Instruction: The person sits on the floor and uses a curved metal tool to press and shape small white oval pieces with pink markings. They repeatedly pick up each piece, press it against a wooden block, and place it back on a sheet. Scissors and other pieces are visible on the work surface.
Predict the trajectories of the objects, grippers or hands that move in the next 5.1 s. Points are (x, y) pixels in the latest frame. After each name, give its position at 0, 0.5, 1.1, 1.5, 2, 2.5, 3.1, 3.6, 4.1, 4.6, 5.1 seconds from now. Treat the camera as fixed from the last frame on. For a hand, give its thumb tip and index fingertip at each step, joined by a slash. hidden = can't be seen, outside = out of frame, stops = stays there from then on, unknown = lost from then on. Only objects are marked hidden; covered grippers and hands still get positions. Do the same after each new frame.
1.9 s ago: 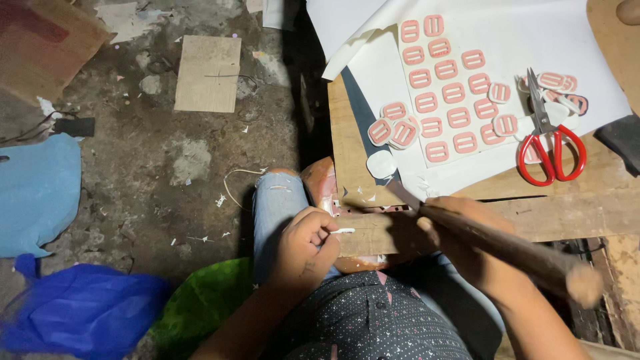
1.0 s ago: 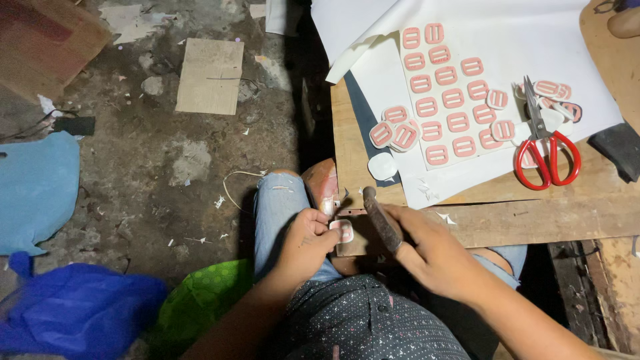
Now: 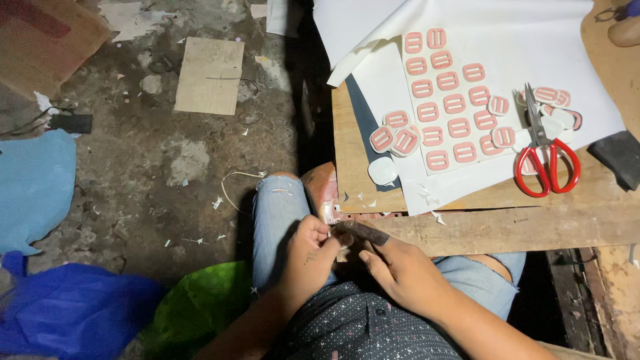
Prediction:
wooden-handled hammer with curved metal head: (366, 240) (366, 238) (370, 242) (379, 238) (377, 246) (399, 239) (421, 237) (446, 244) (454, 248) (439, 246) (471, 241)
white oval piece with pink buckle marking: (340, 240) (336, 240) (335, 239) (336, 243) (335, 238) (334, 237) (378, 233) (371, 218) (370, 220) (370, 233) (372, 241)
left hand: (343, 237)/(333, 234) (334, 240)/(326, 227) (329, 239)/(325, 235) (331, 239)/(330, 234) (328, 241)/(330, 229) (330, 238)/(325, 229) (381, 246)/(380, 217) (376, 215)/(373, 203) (377, 222)/(372, 209) (381, 239)/(380, 228) (376, 242)/(369, 217)
right hand: (366, 258)/(359, 233) (363, 255)/(360, 237) (370, 258)/(365, 238) (376, 259)/(373, 227) (374, 261)/(370, 224) (391, 256)/(391, 255) (401, 236)/(402, 214) (453, 234)/(439, 233) (449, 241)/(435, 242) (437, 239)/(422, 238) (454, 242)/(441, 244)

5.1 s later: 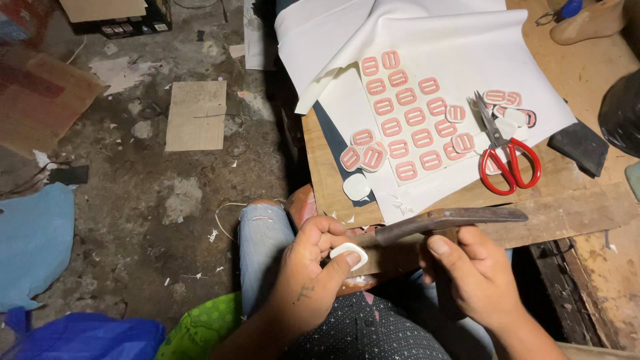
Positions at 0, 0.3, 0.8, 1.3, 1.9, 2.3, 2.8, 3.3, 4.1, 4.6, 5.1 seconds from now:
wooden-handled hammer with curved metal head: (445, 245) (428, 249) (423, 249) (441, 246) (422, 243) (427, 240) (411, 248) (405, 259) (410, 256) stops
white oval piece with pink buckle marking: (349, 256) (352, 260) (346, 262) (336, 234) (345, 231) (354, 249) (345, 238) (347, 237) (370, 244) (451, 180) hidden
left hand: (353, 256)/(344, 233) (356, 261)/(347, 236) (353, 263)/(351, 226) (340, 242)/(336, 210) (350, 231)/(351, 226) (361, 250)/(366, 247) (333, 232)/(351, 231) (336, 241)/(350, 230) (356, 250)/(364, 239) (336, 242)/(337, 235) (336, 228)/(334, 216)
right hand: (428, 248)/(418, 250) (429, 239)/(416, 240) (421, 242)/(413, 246) (433, 221)/(424, 225) (416, 230)/(405, 228) (425, 225)/(415, 230) (407, 257)/(403, 224) (384, 272)/(378, 241) (384, 253)/(381, 239) (454, 187)/(456, 180) (420, 248)/(424, 221)

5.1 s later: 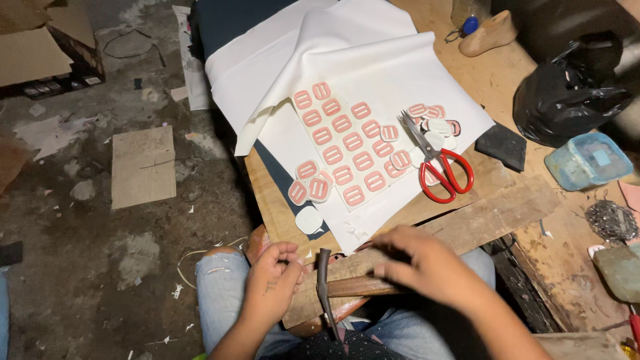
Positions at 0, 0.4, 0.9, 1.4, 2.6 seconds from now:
wooden-handled hammer with curved metal head: (362, 287) (394, 265) (405, 260) (409, 260) (415, 250)
white oval piece with pink buckle marking: (309, 220) (308, 218) (321, 237) (348, 280) (267, 286)
left hand: (299, 262)/(296, 250) (312, 230)/(296, 205) (319, 248)/(316, 242) (342, 281)/(347, 272) (266, 282)/(269, 273)
right hand: (381, 269)/(380, 240) (411, 283)/(413, 254) (399, 268)/(397, 249) (363, 283)/(358, 273) (436, 278)/(434, 245)

